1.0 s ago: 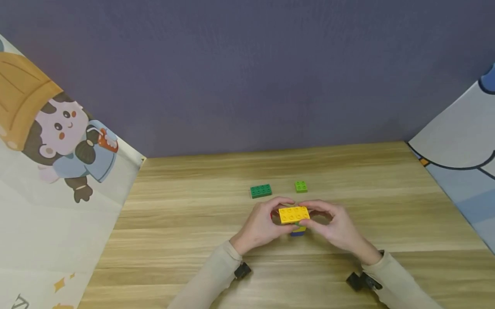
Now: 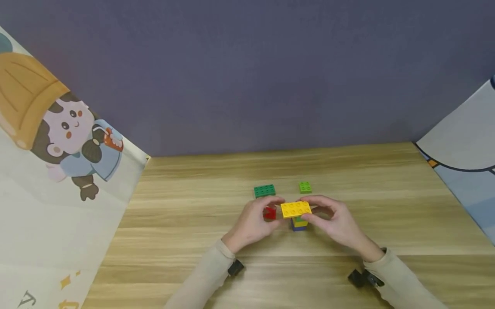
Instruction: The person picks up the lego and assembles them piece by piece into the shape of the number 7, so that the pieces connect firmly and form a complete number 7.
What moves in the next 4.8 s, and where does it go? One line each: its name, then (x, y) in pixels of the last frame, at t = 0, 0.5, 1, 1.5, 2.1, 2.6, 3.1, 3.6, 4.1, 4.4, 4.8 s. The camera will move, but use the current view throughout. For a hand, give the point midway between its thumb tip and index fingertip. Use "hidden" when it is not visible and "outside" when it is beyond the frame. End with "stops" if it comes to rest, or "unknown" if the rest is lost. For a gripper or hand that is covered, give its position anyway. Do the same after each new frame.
left hand: (288, 214) (280, 216) (279, 215) (278, 215) (278, 214) (277, 213) (276, 206) (277, 209) (281, 212) (284, 213) (287, 214)

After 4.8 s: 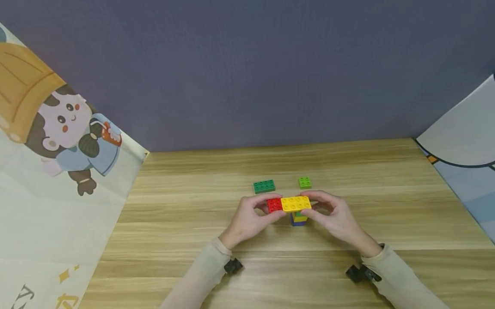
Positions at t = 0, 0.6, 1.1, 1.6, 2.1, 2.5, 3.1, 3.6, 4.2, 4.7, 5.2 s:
right hand: (305, 205) (305, 205) (305, 205) (304, 205) (306, 199) (305, 188) (294, 181) (284, 181) (273, 186) (270, 185) (269, 185)

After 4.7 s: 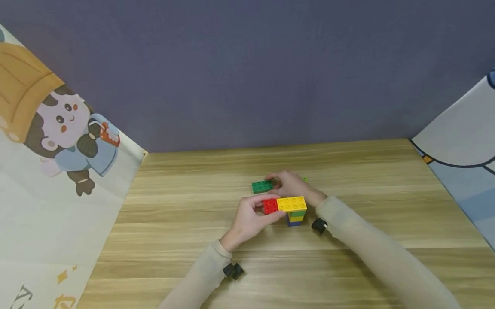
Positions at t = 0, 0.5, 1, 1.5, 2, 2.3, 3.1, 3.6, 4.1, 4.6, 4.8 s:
long dark green lego brick: (262, 186) (261, 187) (262, 186) (261, 183) (265, 179) (269, 176) (273, 176) (273, 177) (279, 176) (281, 185) (282, 188)
right hand: (268, 188) (267, 188) (268, 187) (267, 184) (272, 181) (276, 178) (281, 177) (283, 178) (291, 178) (292, 187) (293, 189)

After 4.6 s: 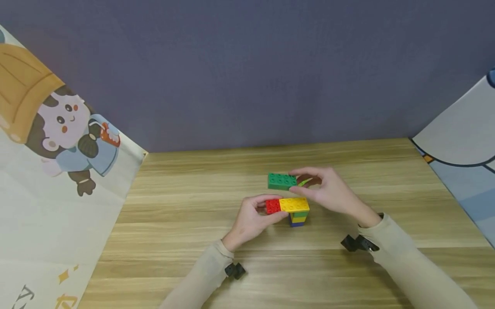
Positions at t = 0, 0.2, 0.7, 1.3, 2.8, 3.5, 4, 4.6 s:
long dark green lego brick: (282, 181) (283, 184) (284, 190) (283, 195) (282, 201) stops
right hand: (293, 184) (294, 186) (295, 192) (294, 197) (291, 204) stops

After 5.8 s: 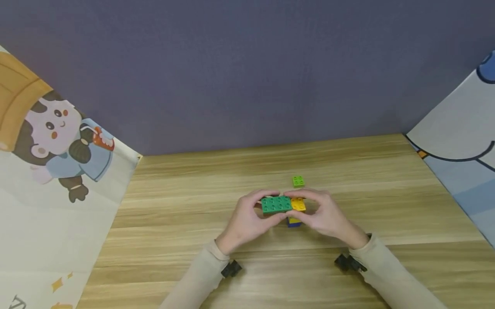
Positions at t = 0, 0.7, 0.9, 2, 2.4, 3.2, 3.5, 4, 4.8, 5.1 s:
right hand: (289, 207) (289, 207) (289, 207) (298, 187) (296, 185) (300, 180) stops

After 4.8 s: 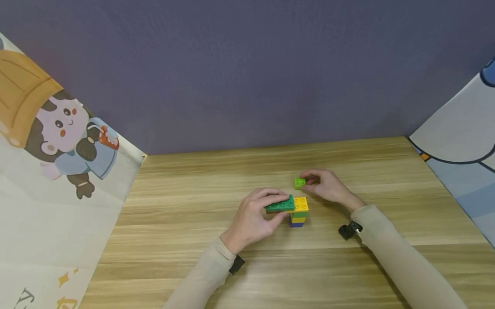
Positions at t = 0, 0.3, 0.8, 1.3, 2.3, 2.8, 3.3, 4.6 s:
small lime green lego brick: (300, 183) (299, 181) (298, 180) (298, 180) (298, 185) (301, 187) (300, 192) (301, 201)
right hand: (304, 183) (304, 181) (303, 181) (302, 182) (302, 185) (305, 188) (304, 193) (304, 205)

